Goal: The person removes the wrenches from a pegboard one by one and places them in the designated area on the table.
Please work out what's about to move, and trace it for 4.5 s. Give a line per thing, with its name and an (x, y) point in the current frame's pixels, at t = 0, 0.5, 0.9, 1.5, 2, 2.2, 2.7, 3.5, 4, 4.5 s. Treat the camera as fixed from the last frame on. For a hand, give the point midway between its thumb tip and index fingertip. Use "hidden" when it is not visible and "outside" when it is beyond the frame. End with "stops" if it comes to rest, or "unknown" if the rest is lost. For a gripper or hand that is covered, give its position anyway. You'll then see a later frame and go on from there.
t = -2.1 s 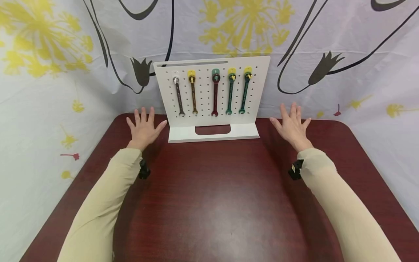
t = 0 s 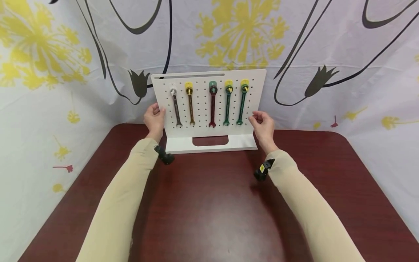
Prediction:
green combination wrench: (242, 105) (242, 105) (242, 105) (241, 105) (239, 106) (239, 106) (241, 109) (243, 112) stops
right hand: (255, 114) (248, 110) (247, 107) (245, 109) (244, 109) (243, 109) (244, 111) (247, 115) (247, 117) (249, 113)

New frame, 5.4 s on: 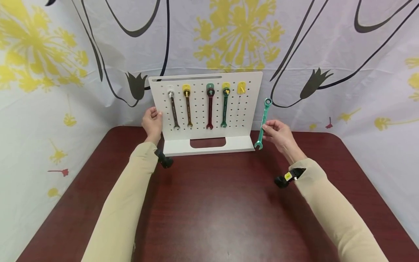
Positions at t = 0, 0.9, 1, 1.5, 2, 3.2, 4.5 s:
green combination wrench: (264, 124) (272, 149) stops
right hand: (267, 126) (276, 149) (276, 149) (276, 152) (276, 152) (276, 153) (270, 136)

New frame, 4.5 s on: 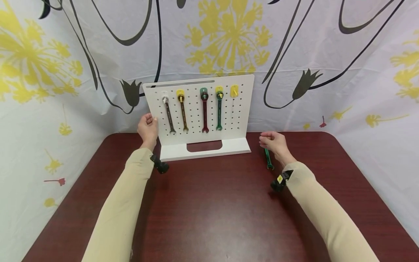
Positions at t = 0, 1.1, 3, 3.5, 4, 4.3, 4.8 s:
green combination wrench: (219, 111) (219, 111) (219, 113) (221, 116) (223, 119) stops
right hand: (264, 136) (227, 117) (223, 118) (225, 120) (227, 123) stops

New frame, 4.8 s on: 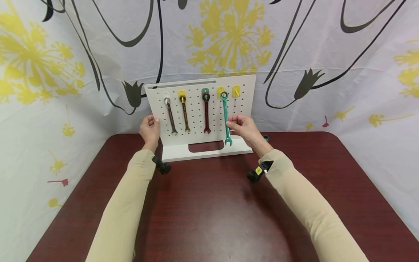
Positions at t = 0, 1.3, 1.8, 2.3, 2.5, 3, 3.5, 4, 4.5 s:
green combination wrench: (227, 119) (278, 142) (281, 149) stops
right hand: (231, 122) (282, 144) (285, 151) (285, 153) (285, 153) (285, 155) (286, 155) (285, 155) (287, 146)

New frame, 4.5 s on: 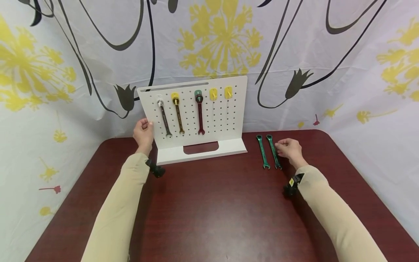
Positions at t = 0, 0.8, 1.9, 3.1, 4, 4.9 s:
right hand: (280, 145) (249, 129) (218, 123) (205, 119) stops

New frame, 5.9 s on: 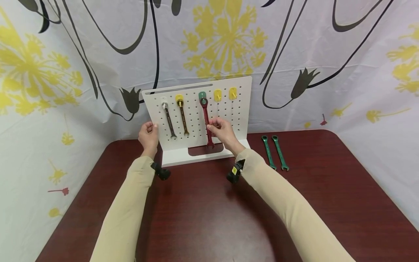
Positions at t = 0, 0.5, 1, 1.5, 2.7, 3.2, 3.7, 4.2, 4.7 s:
red combination wrench: (207, 123) (207, 125) (206, 124) (210, 123) (246, 131) (265, 135) (282, 141) (295, 148) (294, 150)
right hand: (211, 125) (212, 127) (210, 125) (214, 125) (251, 134) (269, 138) (287, 142) (298, 148) (297, 150)

